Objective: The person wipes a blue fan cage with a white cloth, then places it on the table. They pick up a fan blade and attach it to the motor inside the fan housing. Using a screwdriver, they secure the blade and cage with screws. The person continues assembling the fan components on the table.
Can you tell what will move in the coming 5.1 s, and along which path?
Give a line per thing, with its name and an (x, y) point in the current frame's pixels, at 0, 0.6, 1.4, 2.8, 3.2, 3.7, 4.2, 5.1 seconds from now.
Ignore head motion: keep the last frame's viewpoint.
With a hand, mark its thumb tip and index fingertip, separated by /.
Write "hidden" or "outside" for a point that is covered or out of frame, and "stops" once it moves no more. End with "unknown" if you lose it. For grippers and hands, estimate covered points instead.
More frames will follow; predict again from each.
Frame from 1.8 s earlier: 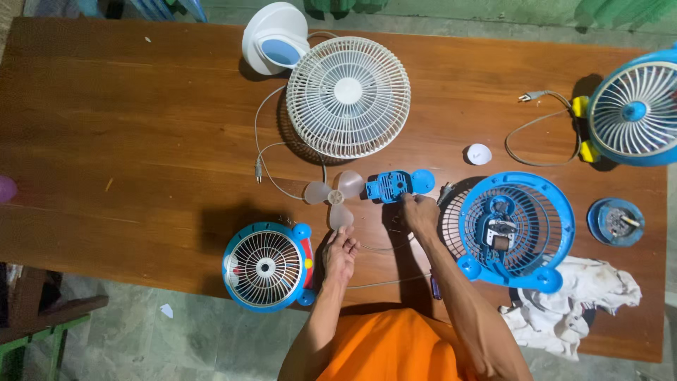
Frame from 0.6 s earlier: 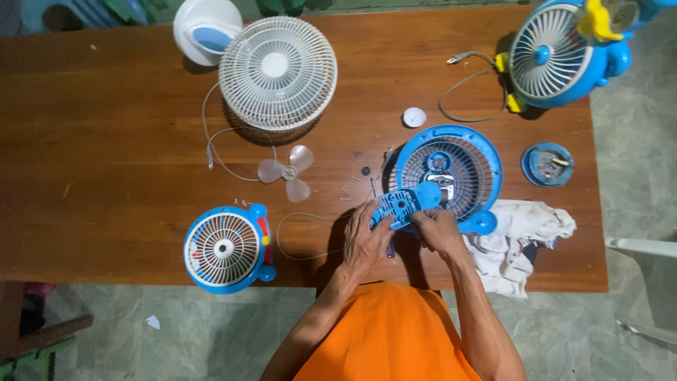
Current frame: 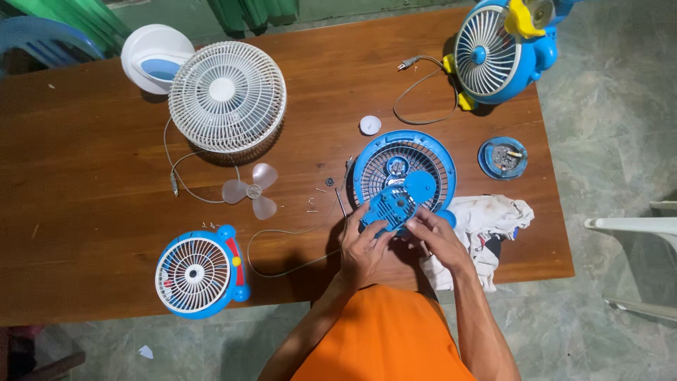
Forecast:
blue plastic motor cover: (399, 203) (441, 195) (439, 185) (413, 184) (401, 181) (397, 183) (397, 183) (397, 189)
left hand: (392, 235)/(385, 223) (433, 232)/(424, 206) (387, 201)/(383, 183) (375, 183)/(373, 176) (364, 168)/(373, 180) (366, 169)/(376, 182) (373, 172)/(380, 186) (385, 192)/(382, 188)
right hand: (410, 222)/(404, 217) (441, 212)/(436, 198) (440, 196)/(435, 194) (398, 196)/(433, 185) (385, 195)/(426, 180) (380, 196)/(419, 181) (379, 195)/(419, 182) (421, 190)/(420, 185)

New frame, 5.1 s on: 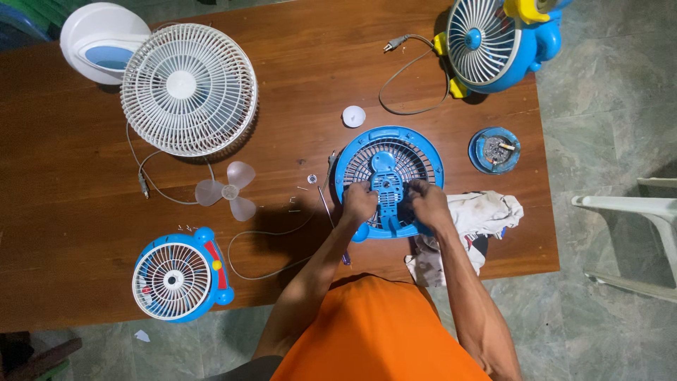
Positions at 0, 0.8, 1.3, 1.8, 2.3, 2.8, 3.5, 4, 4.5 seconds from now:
left hand: (373, 192)/(371, 187) (373, 192)/(366, 184) (375, 190)/(370, 184) (372, 183)/(369, 179) (374, 178)/(372, 171) (376, 178)/(375, 179) (375, 183)/(374, 183) (374, 190)/(374, 186) (377, 187)/(371, 194)
right hand: (412, 190)/(410, 184) (400, 193)/(403, 185) (401, 192)/(406, 187) (398, 186)/(402, 180) (398, 182)/(397, 171) (398, 182)/(397, 171) (400, 185)/(401, 174) (401, 193)/(404, 181) (403, 189)/(406, 189)

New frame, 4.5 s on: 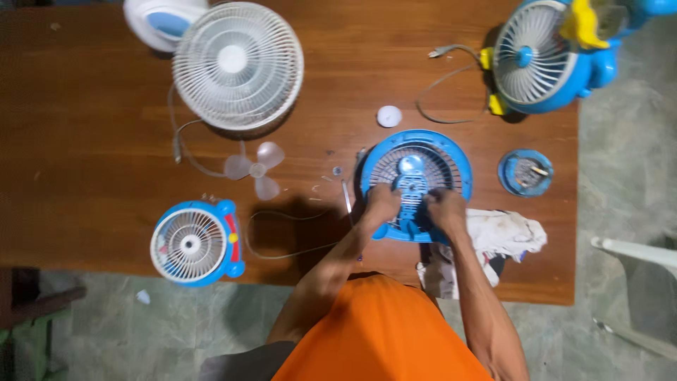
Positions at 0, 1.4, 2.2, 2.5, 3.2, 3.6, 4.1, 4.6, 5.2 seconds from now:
screwdriver with purple handle: (351, 217) (348, 218) (327, 211) (320, 212) (315, 220) (319, 219) (329, 223) stops
left hand: (401, 189)/(393, 195) (304, 199)/(304, 194) (295, 203)/(293, 197) (290, 203)/(287, 199) (293, 201)/(291, 198) (298, 200)/(296, 197) (299, 198)/(298, 193) (306, 192)/(305, 188) (313, 190)/(311, 194)
right hand: (427, 195)/(430, 195) (355, 225)/(358, 233) (327, 223)/(337, 225) (321, 222)/(332, 221) (321, 224)/(325, 228) (324, 222)/(324, 231) (334, 230)/(334, 233) stops

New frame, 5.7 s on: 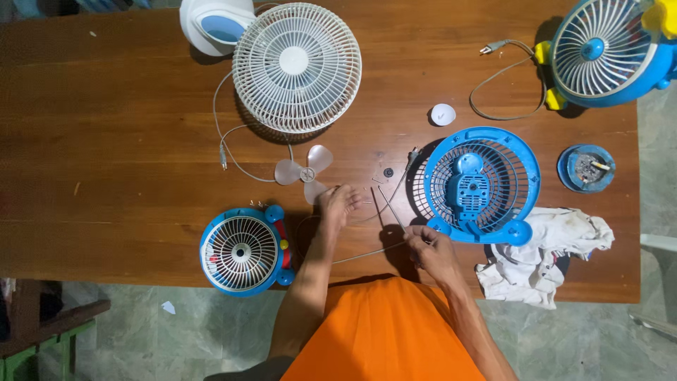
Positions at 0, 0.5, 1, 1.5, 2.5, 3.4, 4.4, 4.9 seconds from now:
screwdriver with purple handle: (403, 228) (400, 230) (397, 239) (399, 239) (401, 238) (429, 236) (538, 244) (529, 234)
small metal screw: hidden (352, 197) (352, 214) (354, 214) (355, 215) (377, 216) (478, 216) hidden
left hand: (349, 185)/(351, 187) (345, 198)/(349, 197) (347, 207)/(356, 211) (347, 210)/(352, 213) (348, 211)/(354, 214) (370, 210)/(375, 216) (441, 201)/(447, 206) (463, 197)/(462, 185)
right hand: (408, 236)/(404, 238) (411, 242)/(406, 237) (415, 251)/(414, 245) (418, 248)/(416, 244) (420, 248)/(419, 243) (453, 251)/(462, 238) (559, 260)/(572, 250) (542, 244)/(556, 234)

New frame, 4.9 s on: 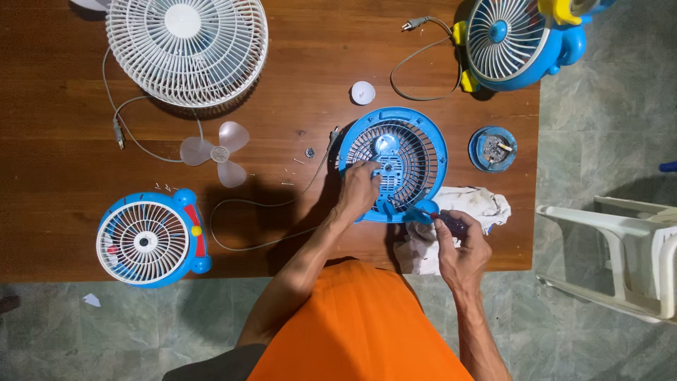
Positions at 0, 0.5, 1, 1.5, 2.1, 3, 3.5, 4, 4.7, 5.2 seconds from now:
screwdriver with purple handle: (428, 213) (422, 206) (411, 205) (405, 206) (406, 201) (406, 198) (407, 195) (411, 199) (375, 213) (339, 208)
left hand: (378, 177)/(378, 166) (370, 185)/(380, 167) (348, 172)/(337, 156) (359, 204)/(351, 209) (362, 217)/(360, 212) (359, 217)/(356, 217) (360, 217)/(355, 218) (361, 219)/(356, 214) (271, 196)/(270, 192) (273, 176)/(274, 170)
right hand: (438, 222)/(451, 212) (424, 213)/(433, 198) (411, 208)/(425, 205) (406, 210)/(423, 202) (404, 203)/(428, 208) (409, 198)/(430, 211) (408, 197)/(432, 207) (406, 207)/(424, 198) (392, 226)/(390, 219) (357, 226)/(355, 221)

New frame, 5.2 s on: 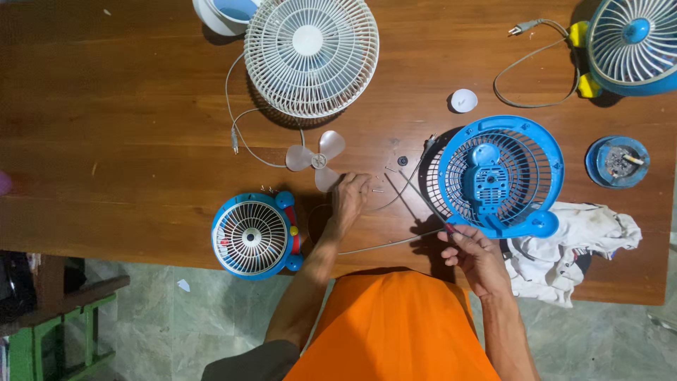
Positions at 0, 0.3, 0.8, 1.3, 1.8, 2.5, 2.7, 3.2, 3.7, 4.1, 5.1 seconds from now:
screwdriver with purple handle: (438, 215) (442, 217) (434, 216) (436, 223) (430, 232) (433, 236) (436, 236) (442, 233) (466, 233) (546, 242) (537, 233)
small metal screw: hidden hidden hidden (377, 182) (376, 186) (373, 195) (374, 197) (382, 196) (399, 194) (486, 200) hidden
left hand: (367, 182)/(369, 175) (370, 180)/(375, 175) (371, 180)/(370, 175) (366, 182)/(373, 178) (358, 183)/(365, 185) (363, 188)/(372, 190) (367, 191)/(375, 193) (376, 190)/(382, 192) (371, 179)/(401, 188) (433, 199)/(423, 191) (455, 200)/(446, 191)
right hand: (459, 235)/(455, 229) (464, 238)/(459, 233) (457, 239)/(452, 234) (458, 244)/(453, 236) (459, 254)/(452, 245) (458, 254)/(452, 245) (461, 257)/(460, 246) (463, 258)/(471, 243) (490, 257)/(500, 247) (569, 265)/(581, 260) (556, 247)/(568, 244)

